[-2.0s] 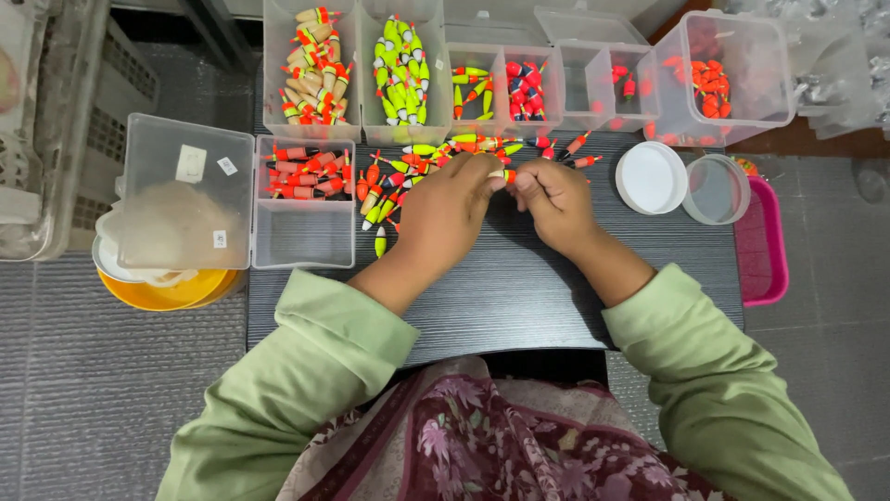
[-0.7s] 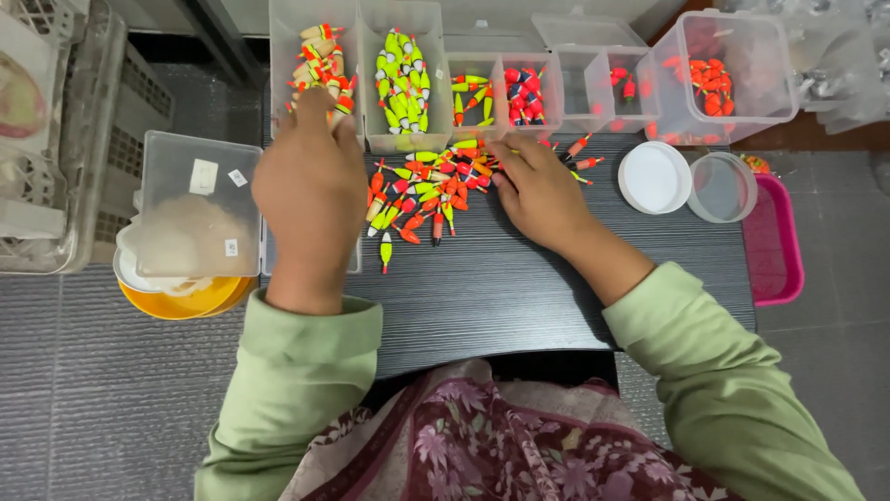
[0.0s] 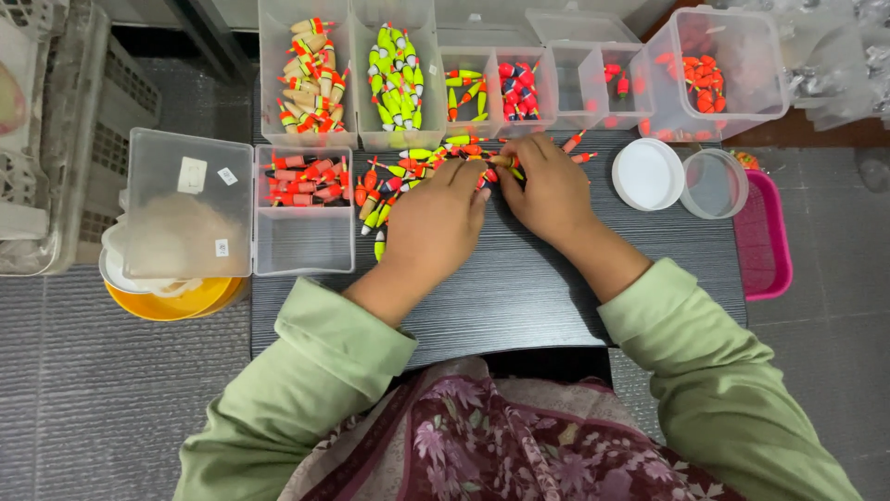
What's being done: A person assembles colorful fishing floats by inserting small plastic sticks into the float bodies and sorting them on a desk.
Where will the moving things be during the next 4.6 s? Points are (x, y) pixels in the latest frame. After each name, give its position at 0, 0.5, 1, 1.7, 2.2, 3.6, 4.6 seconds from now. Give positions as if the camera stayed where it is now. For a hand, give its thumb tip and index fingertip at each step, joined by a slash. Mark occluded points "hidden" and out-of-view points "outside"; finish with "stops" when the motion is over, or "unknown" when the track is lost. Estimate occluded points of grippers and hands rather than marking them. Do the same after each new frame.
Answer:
tan wooden float with orange tip: (502, 161) (494, 182) (497, 181) (493, 182) (495, 174) (495, 181) hidden
left hand: (483, 195)/(480, 169) (485, 179)/(484, 179) (496, 190)/(489, 181) (495, 190)/(493, 178) (486, 175)/(480, 172) (483, 193)/(488, 180) (384, 180)/(377, 157)
right hand: (501, 172)/(506, 153) (489, 193)/(490, 161) (520, 168)/(511, 201) (517, 168)/(511, 207) (520, 161)/(508, 195) (514, 164)/(507, 203) (500, 164)/(496, 169)

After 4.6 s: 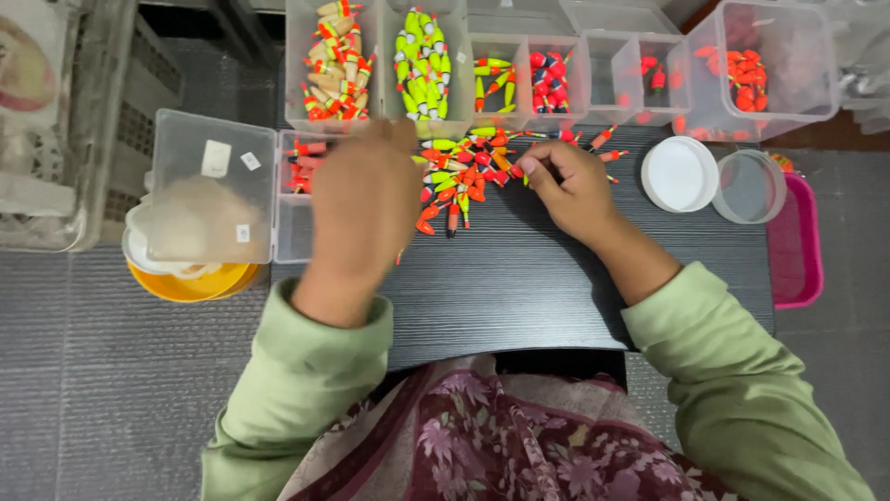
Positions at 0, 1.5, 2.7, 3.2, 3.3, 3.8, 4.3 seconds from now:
tan wooden float with orange tip: hidden (524, 206) (518, 188) (516, 182) stops
left hand: (407, 171)/(401, 148) (524, 210)/(529, 199) (515, 186)/(519, 190) (520, 187)/(510, 183) (516, 195)/(511, 179) stops
right hand: (526, 159)/(522, 164) (548, 179)/(530, 196) (530, 177)/(534, 195) (535, 169)/(529, 191) stops

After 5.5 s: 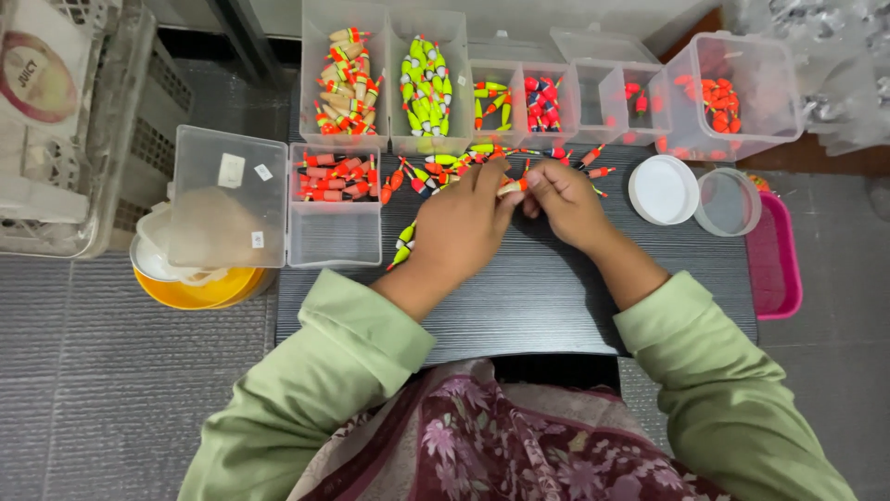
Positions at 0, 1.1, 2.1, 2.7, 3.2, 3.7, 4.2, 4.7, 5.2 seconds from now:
tan wooden float with orange tip: (513, 186) (330, 126) stops
left hand: (513, 197)/(501, 169) (559, 347)/(580, 308) (545, 280)/(550, 255) (526, 188)/(534, 208) (530, 198)/(527, 203) (525, 187)/(533, 207) (530, 206)/(531, 197) (531, 196)/(532, 202) (530, 194)/(535, 203)
right hand: (530, 172)/(523, 194) (316, 144)/(300, 121) (446, 183)/(447, 171) (543, 209)/(546, 189) (550, 189)/(545, 213) stops

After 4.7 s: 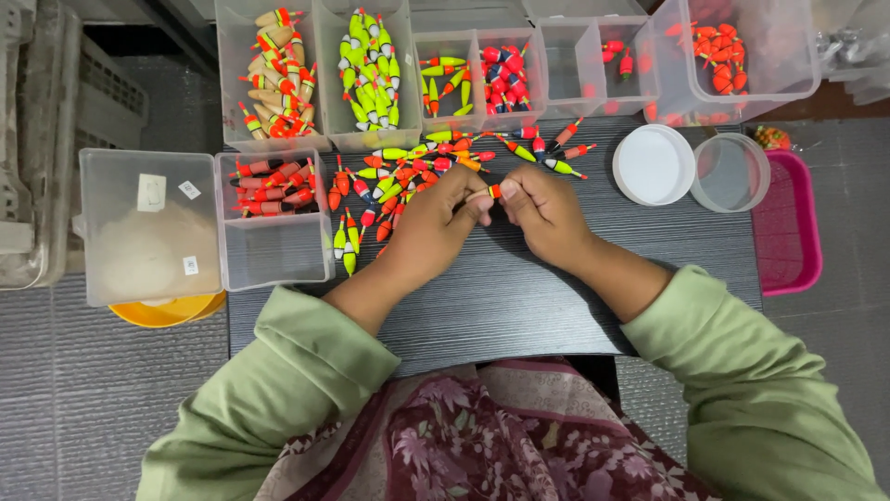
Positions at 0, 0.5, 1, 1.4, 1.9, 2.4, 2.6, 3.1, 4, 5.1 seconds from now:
tan wooden float with orange tip: (485, 193) (490, 193) (490, 194) (488, 192) (484, 194) (445, 176) (312, 107) hidden hidden hidden
small orange float: hidden hidden hidden hidden hidden hidden hidden hidden (447, 243) (481, 193)
left hand: (487, 195)/(489, 201) (485, 194)/(494, 202) (482, 189)/(494, 202) (481, 197)/(490, 190) (487, 202)/(493, 192) (444, 186)/(453, 157) (321, 120)/(321, 106) (433, 265)/(421, 226) (423, 281)/(411, 245) (485, 199)/(473, 214)
right hand: (509, 177)/(503, 204) (510, 179)/(506, 207) (512, 179)/(508, 208) (509, 179)/(505, 206) (509, 180)/(503, 204) (518, 178)/(498, 181) (503, 189)/(492, 187) (503, 218)/(498, 204) (491, 230)/(491, 215) (493, 195)/(490, 185)

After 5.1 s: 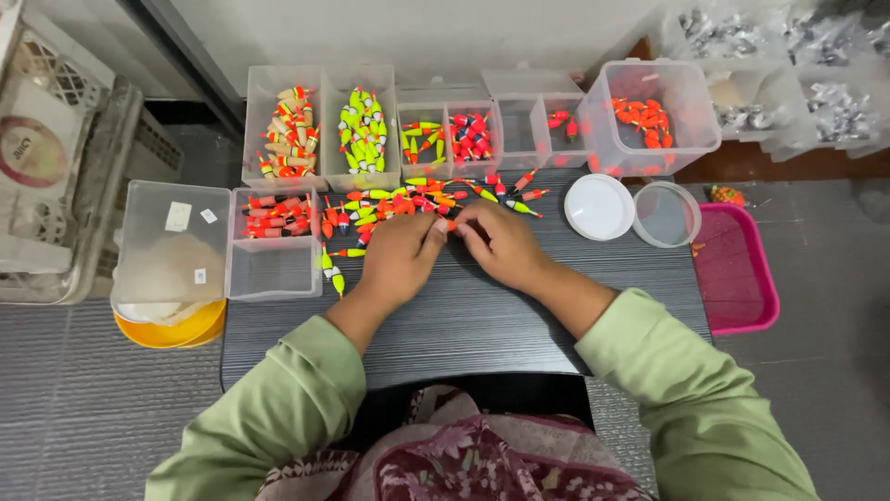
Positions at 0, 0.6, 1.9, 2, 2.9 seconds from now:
small orange float: (448, 225) (443, 226) (445, 221) (444, 223) (611, 120)
left hand: (448, 227)/(440, 242) (442, 231)/(441, 231) (431, 216)/(441, 218) (433, 218)/(440, 225) (433, 222)/(426, 199)
right hand: (458, 227)/(455, 220) (457, 220)/(459, 234) (458, 218)/(454, 224) (456, 219)/(452, 224) (627, 119)/(611, 132)

